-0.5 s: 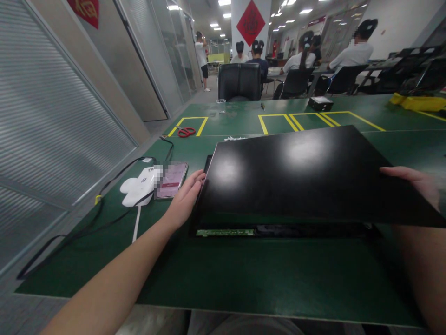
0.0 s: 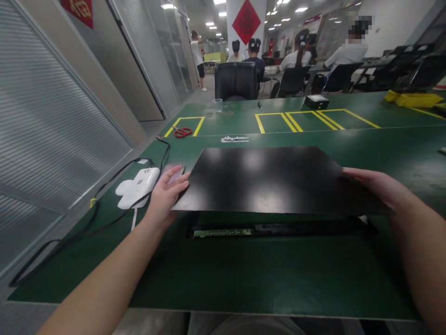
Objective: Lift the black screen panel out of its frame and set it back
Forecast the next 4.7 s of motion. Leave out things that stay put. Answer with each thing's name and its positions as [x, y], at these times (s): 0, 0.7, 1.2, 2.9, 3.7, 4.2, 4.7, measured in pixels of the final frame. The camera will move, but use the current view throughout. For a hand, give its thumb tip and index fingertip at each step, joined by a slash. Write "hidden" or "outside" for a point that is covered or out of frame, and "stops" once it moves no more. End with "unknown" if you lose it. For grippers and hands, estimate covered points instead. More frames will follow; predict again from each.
black screen panel: [268, 180] [260, 181] [255, 180] [268, 187] stops
left hand: [190, 183]/[180, 169] [191, 184]/[179, 174] [188, 182]/[174, 171] [208, 196]/[205, 177] [204, 197]/[208, 185] [204, 195]/[203, 182] [200, 195]/[203, 192]
right hand: [339, 175]/[329, 177] [344, 175]/[340, 171] [338, 176]/[335, 172] [333, 180]/[335, 180] [336, 179]/[335, 181] unknown

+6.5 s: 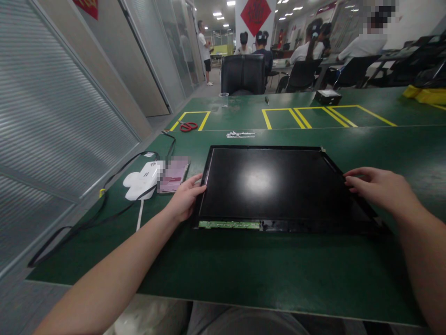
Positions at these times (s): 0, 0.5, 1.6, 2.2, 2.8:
left hand: [210, 189]/[207, 173] [210, 192]/[210, 175] [208, 181]/[209, 173] [209, 188]/[209, 167] [205, 183]/[202, 159]

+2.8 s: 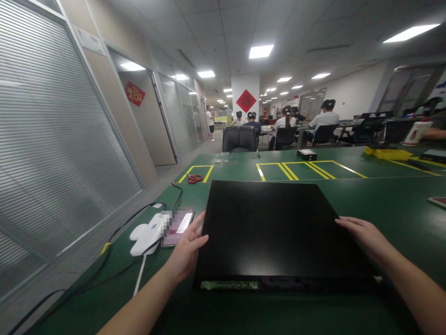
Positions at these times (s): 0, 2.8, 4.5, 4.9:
black screen panel: [270, 227] hidden hidden [288, 218]
left hand: [211, 236]/[208, 211] [230, 301]/[235, 255] [212, 229]/[212, 222] [204, 231]/[206, 217]

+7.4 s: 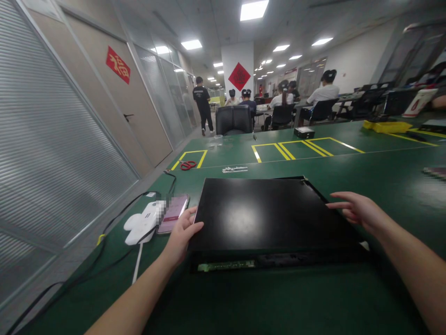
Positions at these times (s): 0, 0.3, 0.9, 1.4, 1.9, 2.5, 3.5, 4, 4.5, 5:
left hand: [207, 223]/[202, 210] [211, 224]/[207, 211] [213, 224]/[209, 212] [207, 214]/[207, 210] [208, 216]/[207, 210] [210, 221]/[207, 214] [215, 232]/[221, 220] [207, 229]/[209, 218] [207, 229]/[210, 215] [203, 225]/[207, 206]
right hand: [335, 195]/[331, 195] [335, 195]/[333, 195] [328, 198]/[327, 199] [327, 197]/[325, 198] [327, 198]/[325, 199] [328, 200]/[326, 203] stops

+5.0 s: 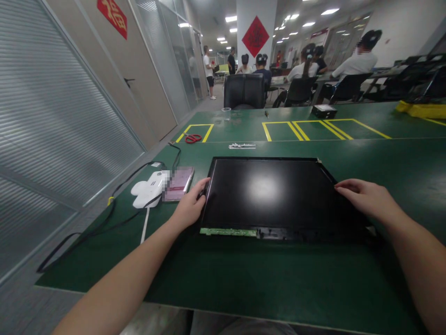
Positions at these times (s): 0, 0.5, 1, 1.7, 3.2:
black screen panel: [272, 191] [271, 190] [271, 189] [272, 189] [377, 161]
left hand: [206, 197]/[211, 180] [207, 195]/[206, 181] [214, 190]/[211, 181] [213, 195]/[216, 183] [225, 234]/[232, 196]
right hand: [337, 189]/[336, 190] [338, 188]/[337, 190] [338, 189]/[337, 190] [340, 187]/[339, 187] [445, 172]/outside

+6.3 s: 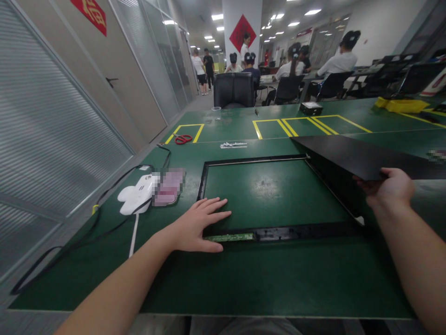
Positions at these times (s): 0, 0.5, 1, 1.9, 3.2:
black screen panel: hidden [356, 156] [352, 155] [362, 154] [289, 184]
left hand: [220, 251]/[231, 214] [221, 251]/[232, 214] [223, 246]/[231, 213] [211, 204]/[184, 207] [185, 310]/[177, 262]

